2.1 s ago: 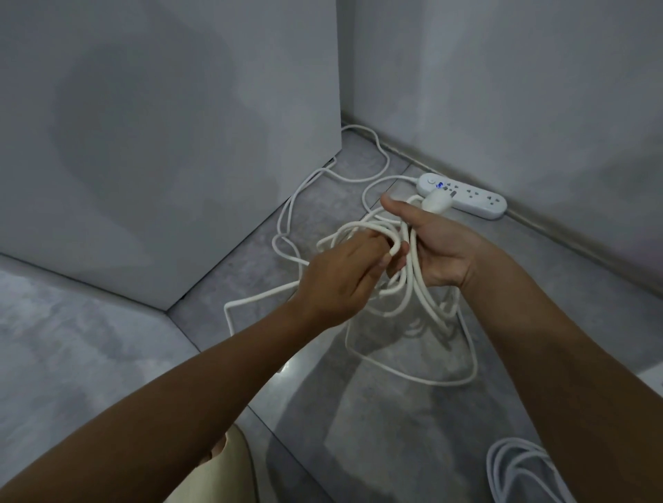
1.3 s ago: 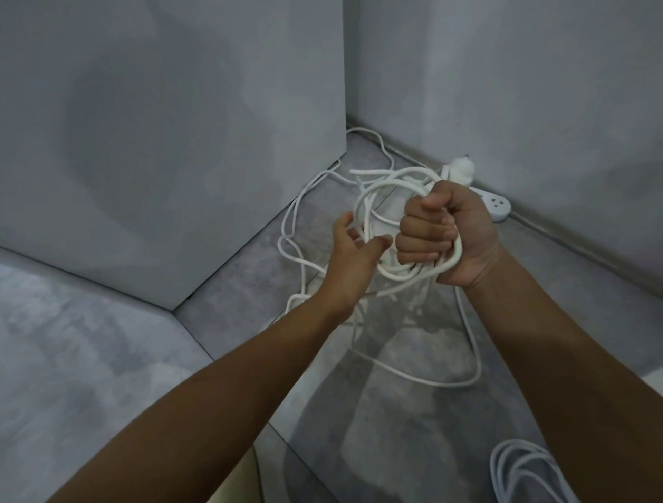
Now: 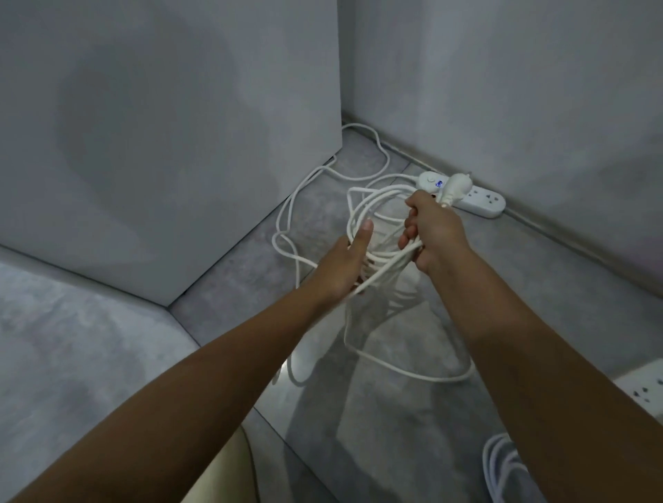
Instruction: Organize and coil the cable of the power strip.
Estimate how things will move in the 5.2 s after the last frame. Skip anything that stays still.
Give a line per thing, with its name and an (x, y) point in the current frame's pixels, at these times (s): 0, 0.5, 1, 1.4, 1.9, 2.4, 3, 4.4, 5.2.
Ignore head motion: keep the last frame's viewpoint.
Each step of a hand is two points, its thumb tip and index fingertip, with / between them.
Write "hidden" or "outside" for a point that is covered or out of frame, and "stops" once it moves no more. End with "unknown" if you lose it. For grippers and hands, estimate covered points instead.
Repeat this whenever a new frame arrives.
white power strip with long cable: (388, 233) (475, 203) (392, 215) (383, 223) (355, 231) (423, 208) (423, 177) (516, 168) (508, 174)
left hand: (372, 215)/(379, 258) (386, 302)/(365, 361) (340, 197)/(345, 220) (353, 190)/(363, 201) (321, 193)/(324, 193) (374, 244)/(364, 259) (311, 192)/(300, 187) (336, 112)/(336, 112) (349, 152)/(322, 161)
right hand: (407, 203)/(414, 210) (505, 168)/(509, 178) (401, 216)/(417, 235) (377, 229)/(377, 246) (333, 261)/(340, 258) (447, 161)/(443, 172) (473, 112)/(481, 135) (550, 108)/(565, 123) (517, 132)/(523, 143)

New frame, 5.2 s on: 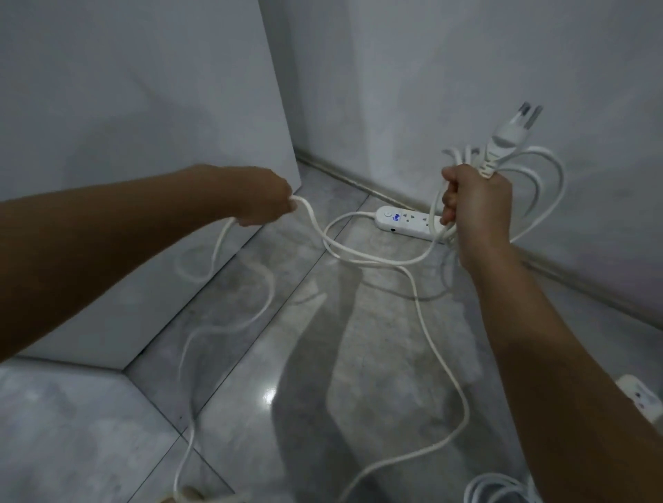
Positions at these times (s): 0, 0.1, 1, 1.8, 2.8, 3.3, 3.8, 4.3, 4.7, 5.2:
white power strip with long cable: (443, 213) (434, 212) (362, 207) (413, 172) (360, 194) (364, 201) (360, 205) (400, 192) (424, 167) (418, 178)
left hand: (292, 199)/(266, 210) (293, 201)/(282, 215) (356, 172)/(359, 185) (290, 248)/(282, 256) (319, 144)/(327, 138) (337, 162)/(351, 157) (349, 160)/(356, 162) (302, 198)/(275, 221) (294, 205)/(279, 228) (312, 172)/(289, 196)
right hand: (445, 172)/(450, 184) (425, 181)/(432, 196) (372, 153)/(342, 168) (420, 121)/(417, 125) (337, 187)/(330, 195) (348, 176)/(347, 184) (335, 190)/(337, 194) (400, 168)/(407, 172) (444, 118)/(450, 125) (428, 128)/(425, 129)

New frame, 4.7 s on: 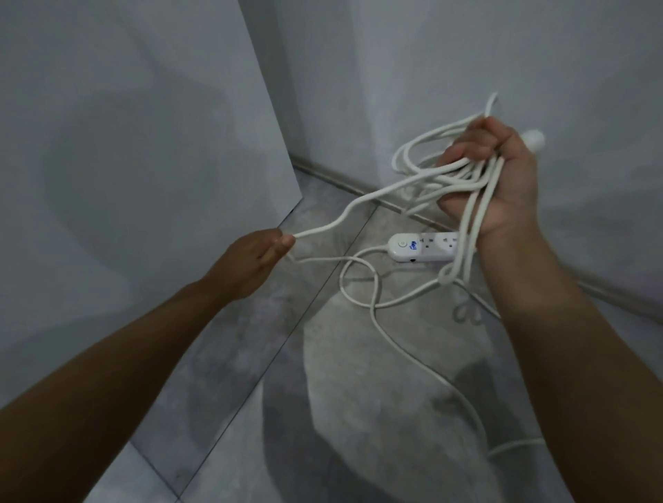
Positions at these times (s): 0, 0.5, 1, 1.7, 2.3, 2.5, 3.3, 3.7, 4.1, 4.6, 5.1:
white power strip with long cable: (451, 185) (441, 197) (373, 242) (358, 242) (362, 240) (357, 234) (338, 206) (339, 211) (341, 210) (341, 215) (355, 234)
left hand: (292, 236)/(277, 257) (312, 190)/(288, 217) (335, 163)/(322, 169) (303, 170)/(307, 163) (331, 199)/(361, 238) (339, 234)/(355, 241) (314, 214)/(386, 248) (309, 220)/(387, 249) (339, 227)/(382, 242) (330, 228)/(390, 243) (340, 248)/(347, 256)
right hand: (475, 123)/(484, 132) (458, 139)/(453, 141) (336, 253)/(330, 260) (317, 228)/(328, 232) (348, 205)/(361, 220) (345, 211)/(356, 225) (333, 195)/(346, 207) (335, 197)/(348, 209) (341, 194)/(355, 207) (342, 196)/(356, 210) (346, 218)/(348, 224)

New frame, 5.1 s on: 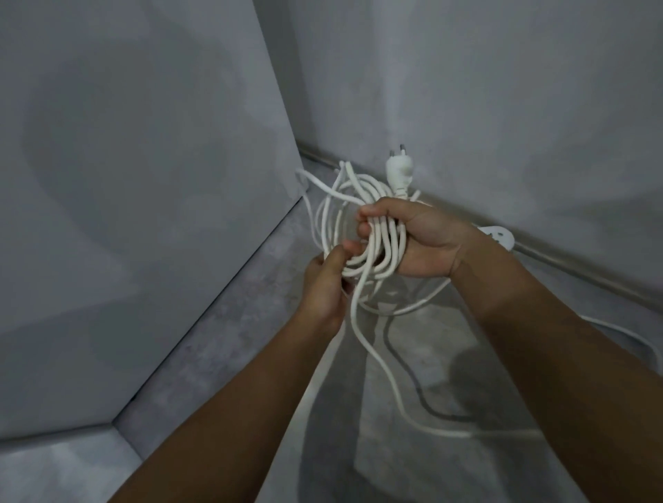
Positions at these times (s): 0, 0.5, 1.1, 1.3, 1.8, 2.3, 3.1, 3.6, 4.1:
white power strip with long cable: (368, 230) (381, 236) (387, 187) (418, 138) (448, 130) (416, 186) (379, 232) (384, 225) (420, 155)
left hand: (351, 245)/(357, 253) (349, 241)/(342, 238) (389, 313)/(401, 375) (375, 307)/(397, 361) (293, 273)/(282, 332) (314, 249)/(305, 251) (299, 181)/(319, 160) (298, 169)/(323, 193) (416, 343)/(447, 404)
right hand: (360, 214)/(361, 220) (378, 228)/(375, 231) (389, 156)/(390, 158) (421, 95)/(424, 97) (453, 84)/(454, 84) (405, 185)/(405, 191) (347, 248)/(346, 247) (359, 206)/(364, 212) (406, 112)/(414, 124)

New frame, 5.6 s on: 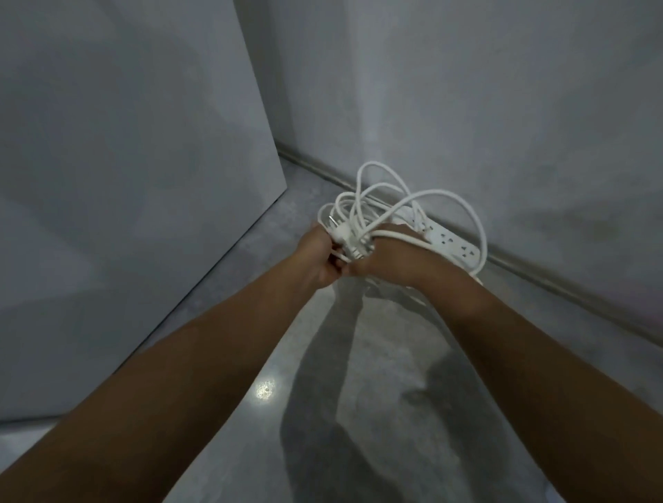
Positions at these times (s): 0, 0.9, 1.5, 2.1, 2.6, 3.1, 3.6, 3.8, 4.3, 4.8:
white power strip with long cable: (375, 223) (375, 252) (369, 250) (374, 257) (366, 251) (370, 245) (370, 246) (370, 229) (378, 225) (371, 260)
left hand: (334, 231)/(350, 230) (342, 216)/(350, 246) (343, 251)/(353, 260) (388, 223)/(331, 208) (359, 230)/(345, 240) (347, 236)/(360, 239) (338, 289)/(359, 229) (355, 254)/(357, 208) (357, 228)/(355, 218) (349, 247)/(354, 236)
right hand: (343, 269)/(349, 246) (364, 288)/(370, 289) (332, 302)/(333, 283) (345, 304)/(350, 305) (343, 297)/(348, 281) (363, 284)/(366, 267) (372, 266)/(376, 267) (366, 249)/(376, 246) (363, 246)/(386, 210) (436, 146)/(442, 161)

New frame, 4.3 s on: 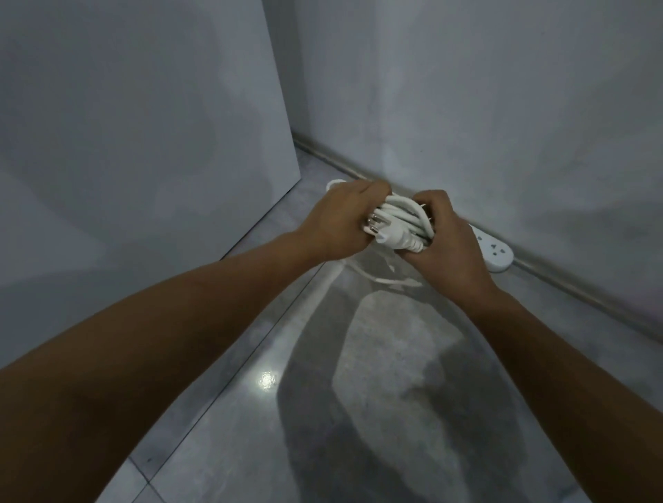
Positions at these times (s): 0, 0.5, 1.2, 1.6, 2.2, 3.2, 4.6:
white power strip with long cable: (399, 220) (391, 256) (389, 209) (376, 211) (391, 199) (406, 195) (398, 213)
left hand: (375, 223)/(374, 212) (365, 242)/(371, 230) (367, 182)/(365, 182) (339, 182)/(340, 180) (343, 178)/(343, 178) (382, 198)/(383, 194) (374, 208)/(373, 200)
right hand: (382, 242)/(409, 204) (474, 135)/(479, 152) (413, 209)/(420, 187) (485, 193)/(482, 201) (393, 228)/(402, 236) (419, 198)/(431, 199) (410, 204)/(436, 192)

